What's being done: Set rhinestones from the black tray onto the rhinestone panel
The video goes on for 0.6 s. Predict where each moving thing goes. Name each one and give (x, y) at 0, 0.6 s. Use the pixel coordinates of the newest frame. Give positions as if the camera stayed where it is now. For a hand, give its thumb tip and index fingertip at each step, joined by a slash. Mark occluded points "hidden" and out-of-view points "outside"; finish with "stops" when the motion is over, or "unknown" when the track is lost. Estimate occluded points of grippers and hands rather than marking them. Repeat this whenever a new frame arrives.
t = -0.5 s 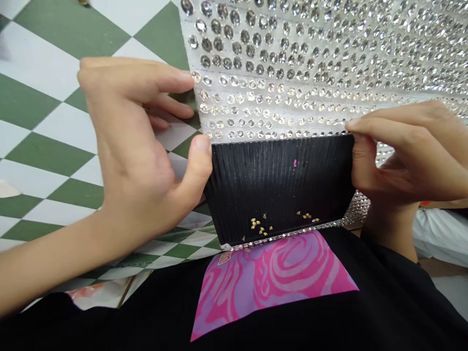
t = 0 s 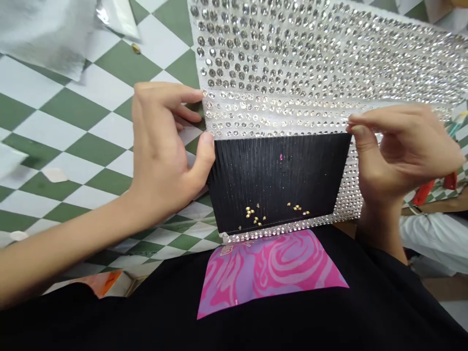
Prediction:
left hand: (213, 144)/(206, 93) (233, 146)/(193, 72)
right hand: (351, 131)/(355, 114) (363, 130)/(389, 112)

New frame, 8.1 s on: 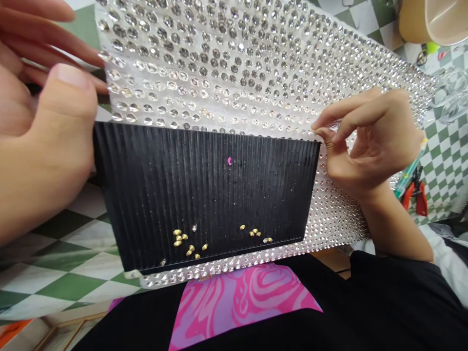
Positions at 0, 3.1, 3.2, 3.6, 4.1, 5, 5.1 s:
clear plastic tape strip: (328, 134) (407, 118) (441, 111) hidden hidden (370, 286) (364, 267)
right hand: (325, 129)/(332, 151) (381, 106)/(368, 110) (402, 104)/outside unknown

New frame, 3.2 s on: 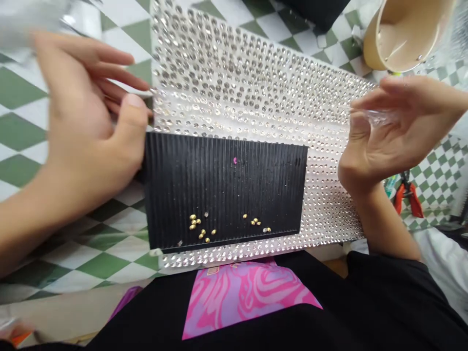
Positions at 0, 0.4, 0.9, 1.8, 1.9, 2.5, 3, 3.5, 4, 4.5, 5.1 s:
clear plastic tape strip: (379, 118) (448, 112) (380, 276) (342, 249) (338, 235) (326, 230) (337, 240) (336, 266) (264, 228) (327, 239) (323, 234)
left hand: (155, 101)/(109, 51) (155, 100)/(86, 26) (319, 275)/(343, 278) (317, 258)/(326, 262) (316, 257)/(325, 263) (315, 261)/(327, 263) (316, 265)/(330, 268) (304, 278)/(298, 289) (250, 264)/(235, 260) (299, 264)/(304, 272) (313, 263)/(302, 261)

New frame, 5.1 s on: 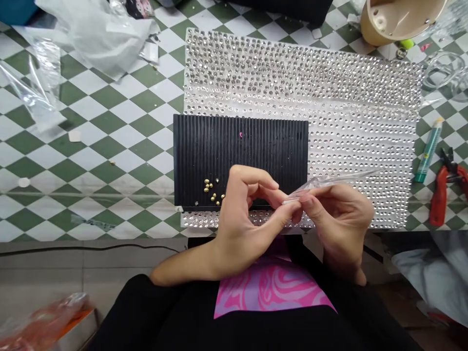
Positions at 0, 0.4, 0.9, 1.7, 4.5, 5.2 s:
clear plastic tape strip: (316, 183) (312, 177) (315, 174) (315, 173) (314, 189) (308, 178)
left hand: (306, 212)/(286, 193) (308, 210)/(281, 188) (301, 207)/(296, 197) unknown
right hand: (295, 202)/(298, 204) (292, 209)/(296, 206) (300, 203)/(319, 211) (295, 210)/(298, 201) (295, 192)/(301, 199) (297, 202)/(303, 191)

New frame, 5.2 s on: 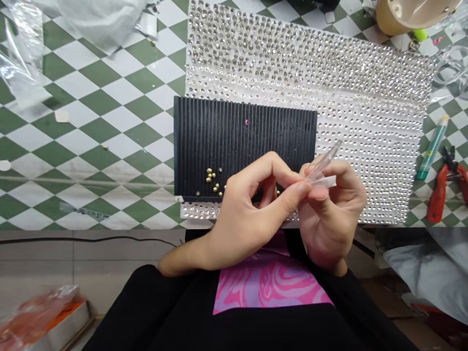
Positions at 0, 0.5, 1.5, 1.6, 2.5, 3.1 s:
clear plastic tape strip: (322, 167) (336, 189) (337, 162) (329, 165) (357, 190) outside
left hand: (322, 187)/(297, 194) (332, 196)/(307, 203) (315, 201)/(344, 209) (317, 195)/(334, 195) (361, 201)/(368, 198) unknown
right hand: (309, 192)/(315, 181) (320, 192)/(316, 193) (338, 174)/(326, 192) (339, 175)/(326, 194) (378, 190)/(342, 200) outside/(453, 152)

